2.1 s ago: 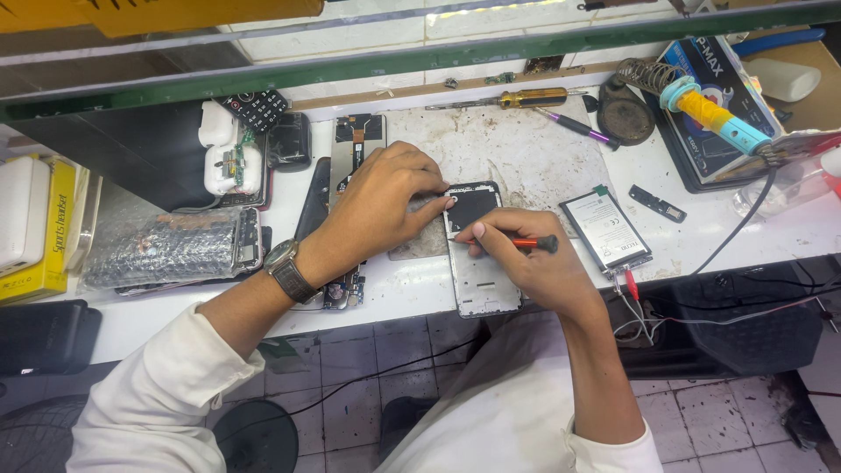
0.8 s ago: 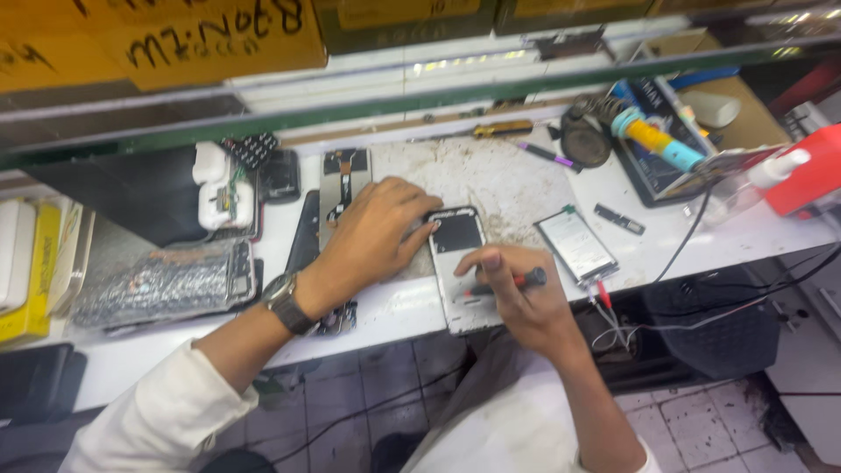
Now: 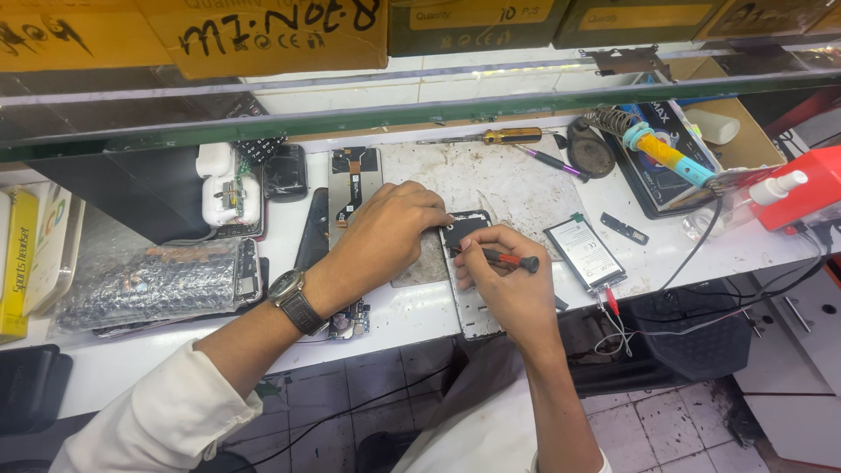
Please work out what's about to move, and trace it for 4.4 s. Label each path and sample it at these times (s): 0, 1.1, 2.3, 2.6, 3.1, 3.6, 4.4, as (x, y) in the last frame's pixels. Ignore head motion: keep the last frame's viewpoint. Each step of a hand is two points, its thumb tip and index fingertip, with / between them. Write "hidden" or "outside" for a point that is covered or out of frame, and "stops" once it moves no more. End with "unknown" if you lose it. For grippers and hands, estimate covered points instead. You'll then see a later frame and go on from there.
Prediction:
orange and black precision screwdriver: (498, 258) (505, 284) (505, 301) (505, 307) (507, 294) (518, 331) (523, 324)
left hand: (414, 227)/(448, 221) (446, 233)/(448, 226) (452, 254)/(448, 225) stops
right hand: (464, 243)/(460, 247) (469, 272)/(462, 280) (469, 295)/(465, 305) (467, 294)/(463, 302) (469, 293)/(466, 301) (479, 321)/(472, 328) (484, 325)/(478, 336)

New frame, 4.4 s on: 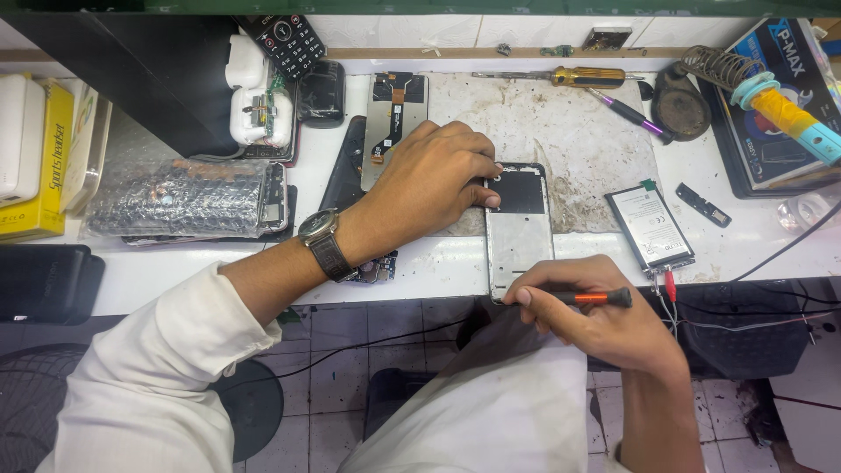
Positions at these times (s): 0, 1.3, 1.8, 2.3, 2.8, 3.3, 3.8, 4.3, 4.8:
orange and black precision screwdriver: (568, 298) (558, 299) (557, 284) (560, 278) (561, 276) (562, 279) (563, 282) (568, 281) (566, 288)
right hand: (523, 293)/(513, 304) (507, 292)/(494, 294) (510, 290)/(499, 301) (514, 282)/(505, 300) (519, 272)/(508, 291) (517, 274)/(507, 291) (516, 275)/(507, 295) (520, 284)/(511, 301) (522, 290)/(513, 301)

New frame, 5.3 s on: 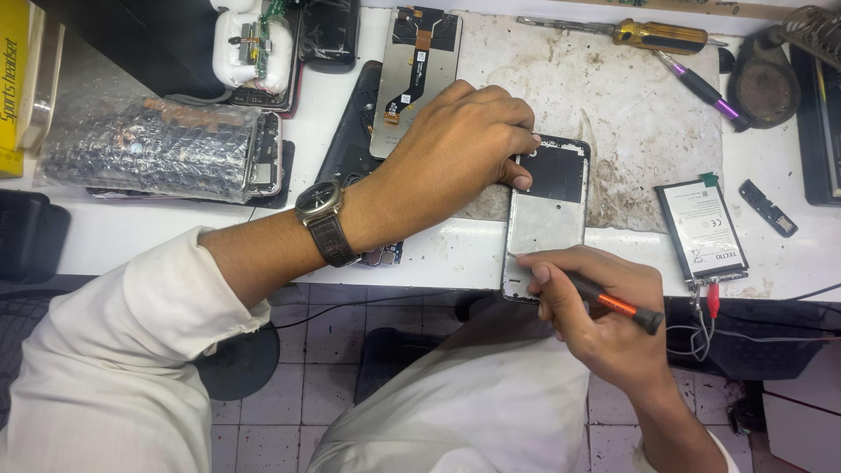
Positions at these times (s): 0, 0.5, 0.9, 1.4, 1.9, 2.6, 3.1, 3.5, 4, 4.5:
orange and black precision screwdriver: (590, 293) (594, 299) (595, 290) (598, 291) (592, 274) (595, 256) (581, 287) (587, 276) (582, 261) (585, 257)
right hand: (537, 266)/(523, 264) (538, 279)/(524, 283) (539, 269)/(523, 276) (542, 261)/(524, 268) (544, 250)/(525, 252) (545, 242)/(534, 233) (543, 261)/(525, 244) (549, 244)/(527, 242) (541, 240)/(516, 233) (543, 230)/(517, 224)

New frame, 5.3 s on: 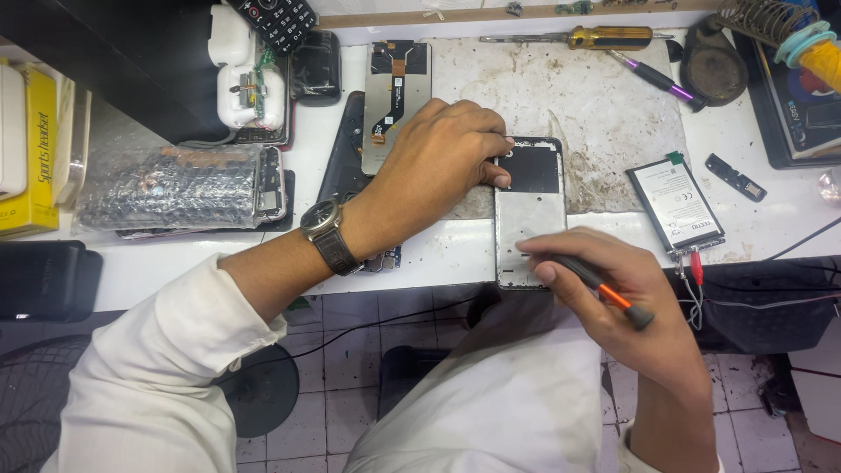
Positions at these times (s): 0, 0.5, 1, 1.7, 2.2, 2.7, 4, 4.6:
silver and black phone frame: (530, 213) (531, 208) (534, 207) (535, 206) (560, 208) (558, 288) outside outside
orange and black precision screwdriver: (593, 282) (552, 312) (569, 292) (585, 325) (596, 346) (674, 398) outside outside
left hand: (513, 185)/(506, 155) (512, 178)/(498, 158) (516, 176)/(497, 158) (513, 177)/(498, 156) (523, 186)/(539, 133) (511, 341)/(506, 273) (542, 451)/(647, 438) outside/(643, 448)
right hand: (541, 261)/(523, 250) (508, 293)/(511, 275) (528, 271)/(533, 271) (523, 310)/(539, 268) (580, 318)/(568, 299) (651, 343)/(642, 302) outside outside

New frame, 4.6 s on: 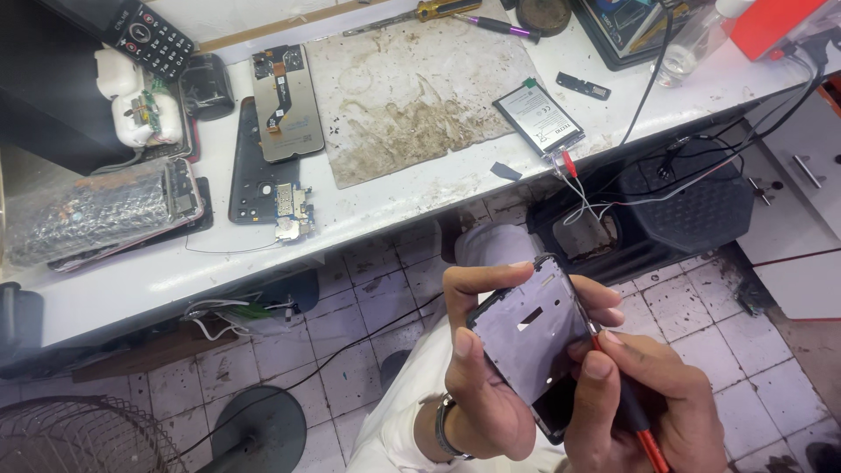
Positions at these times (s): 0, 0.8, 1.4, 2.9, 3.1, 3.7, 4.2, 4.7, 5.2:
silver and black phone frame: (539, 344) (549, 339) (562, 327) (582, 338) (581, 330) (588, 331) (596, 341) (581, 327) (578, 323)
orange and black precision screwdriver: (632, 411) (629, 408) (631, 401) (638, 402) (638, 419) (646, 405) (652, 394) (638, 405) (639, 431)
left hand: (455, 329)/(516, 267) (494, 339)/(538, 280) (533, 321)/(558, 265) (546, 315)/(584, 278) (542, 310)/(581, 270) (552, 304)/(596, 274) (564, 320)/(581, 279) (537, 287)/(583, 265) (530, 288)/(571, 259)
right hand: (599, 357)/(620, 343) (593, 339)/(614, 344) (600, 338)/(619, 340) (625, 350)/(630, 336) (629, 360)/(634, 346) (628, 348)/(636, 334) (634, 341)/(642, 327) (622, 352)/(624, 340) (622, 377)/(623, 361)

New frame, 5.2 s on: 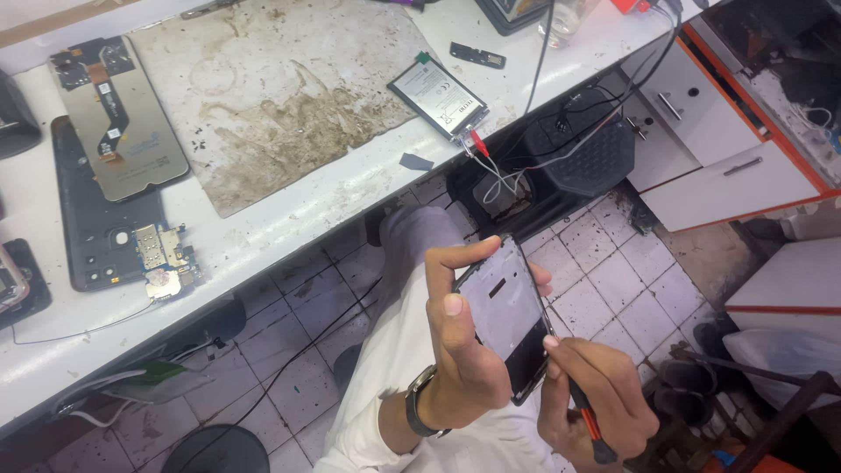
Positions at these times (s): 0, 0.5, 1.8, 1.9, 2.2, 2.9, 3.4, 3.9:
silver and black phone frame: (506, 315) (505, 317) (524, 329) (529, 331) (532, 335) (528, 333) stops
orange and black precision screwdriver: (581, 401) (576, 408) (584, 411) (587, 398) (591, 409) (587, 397) (597, 415) (633, 417)
left hand: (450, 293)/(487, 246) (454, 286)/(494, 247) (469, 283)/(516, 255) (475, 284)/(521, 258) (486, 285)/(531, 260) (482, 287)/(527, 261) (479, 291)/(518, 256) (480, 293)/(517, 253)
right hand: (557, 349)/(555, 335) (555, 358)/(550, 341) (563, 363)/(563, 351) (565, 359)/(565, 347) (568, 360)/(570, 347) (559, 347)/(562, 335) (571, 365)/(569, 351) (605, 356)/(603, 341)

